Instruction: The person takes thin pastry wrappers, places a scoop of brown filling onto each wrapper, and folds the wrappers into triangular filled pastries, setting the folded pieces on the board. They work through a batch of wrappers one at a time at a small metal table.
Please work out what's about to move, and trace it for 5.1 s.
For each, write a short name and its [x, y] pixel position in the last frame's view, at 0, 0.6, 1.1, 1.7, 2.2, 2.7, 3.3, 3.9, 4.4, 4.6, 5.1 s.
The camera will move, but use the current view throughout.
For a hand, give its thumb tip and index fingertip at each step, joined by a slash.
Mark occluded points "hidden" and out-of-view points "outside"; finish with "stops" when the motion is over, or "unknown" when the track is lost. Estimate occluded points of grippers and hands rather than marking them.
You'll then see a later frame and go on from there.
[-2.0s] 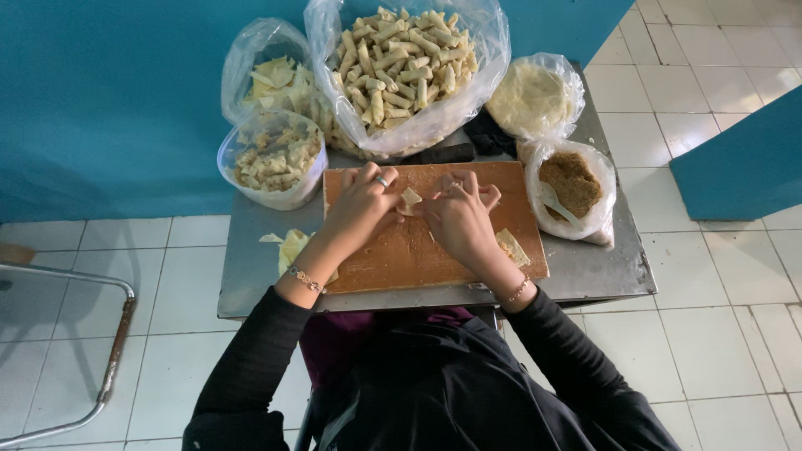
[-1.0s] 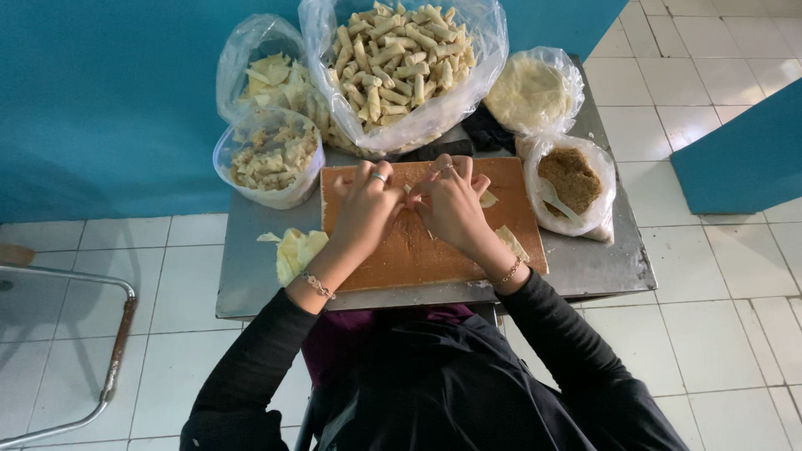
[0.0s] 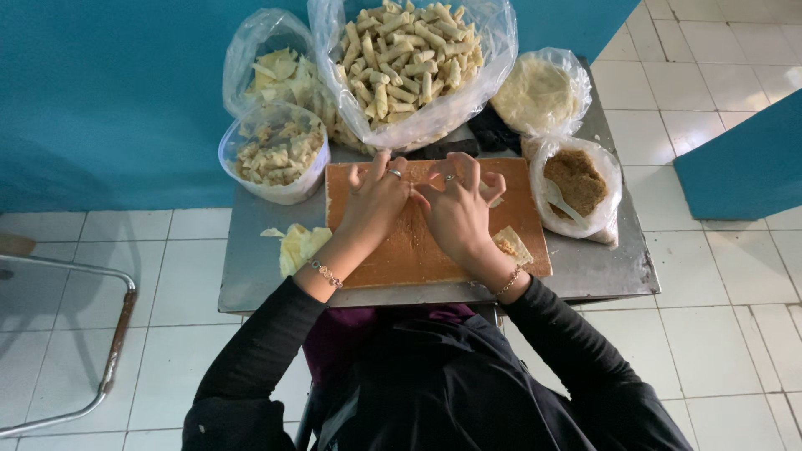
left hand: [394, 194]/[398, 195] [392, 192]/[400, 177] [385, 214]/[394, 192] [437, 242]/[437, 231] [482, 250]/[466, 237] [478, 247]/[474, 245] [484, 256]/[499, 224] [496, 262]/[510, 234] [479, 262]/[505, 245] [477, 264]/[505, 245] [482, 255]/[500, 241]
right hand: [420, 199]/[423, 191] [429, 203]/[418, 186] [410, 182]/[412, 174] [468, 82]/[472, 70] [528, 256]/[531, 247] [513, 261]/[524, 255] [510, 261]/[526, 237] [507, 263]/[524, 236] [509, 262]/[529, 232] [503, 264]/[523, 233] [499, 277]/[516, 229]

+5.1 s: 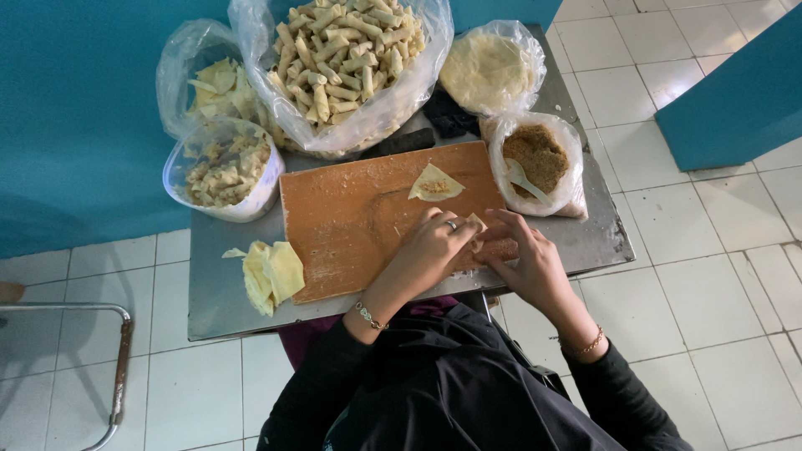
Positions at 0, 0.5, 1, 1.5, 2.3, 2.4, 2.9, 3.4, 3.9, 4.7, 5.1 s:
left hand: [462, 240]/[478, 225] [474, 241]/[475, 216] [464, 229]/[475, 217] [464, 234]/[474, 226] [470, 237]/[471, 227] [462, 239]/[461, 235] [472, 235]/[459, 232] [466, 237]/[459, 231] [456, 236]/[461, 227] [461, 232]/[458, 232] [458, 235]/[463, 218]
right hand: [481, 260]/[491, 211] [483, 241]/[488, 226] [482, 240]/[479, 231] [484, 242]/[488, 230] [488, 240]/[482, 229] [488, 245]/[483, 233] [481, 248]/[491, 232] [480, 239]/[476, 230] [476, 236]/[476, 222] [485, 234]/[477, 220] [488, 238]/[472, 215]

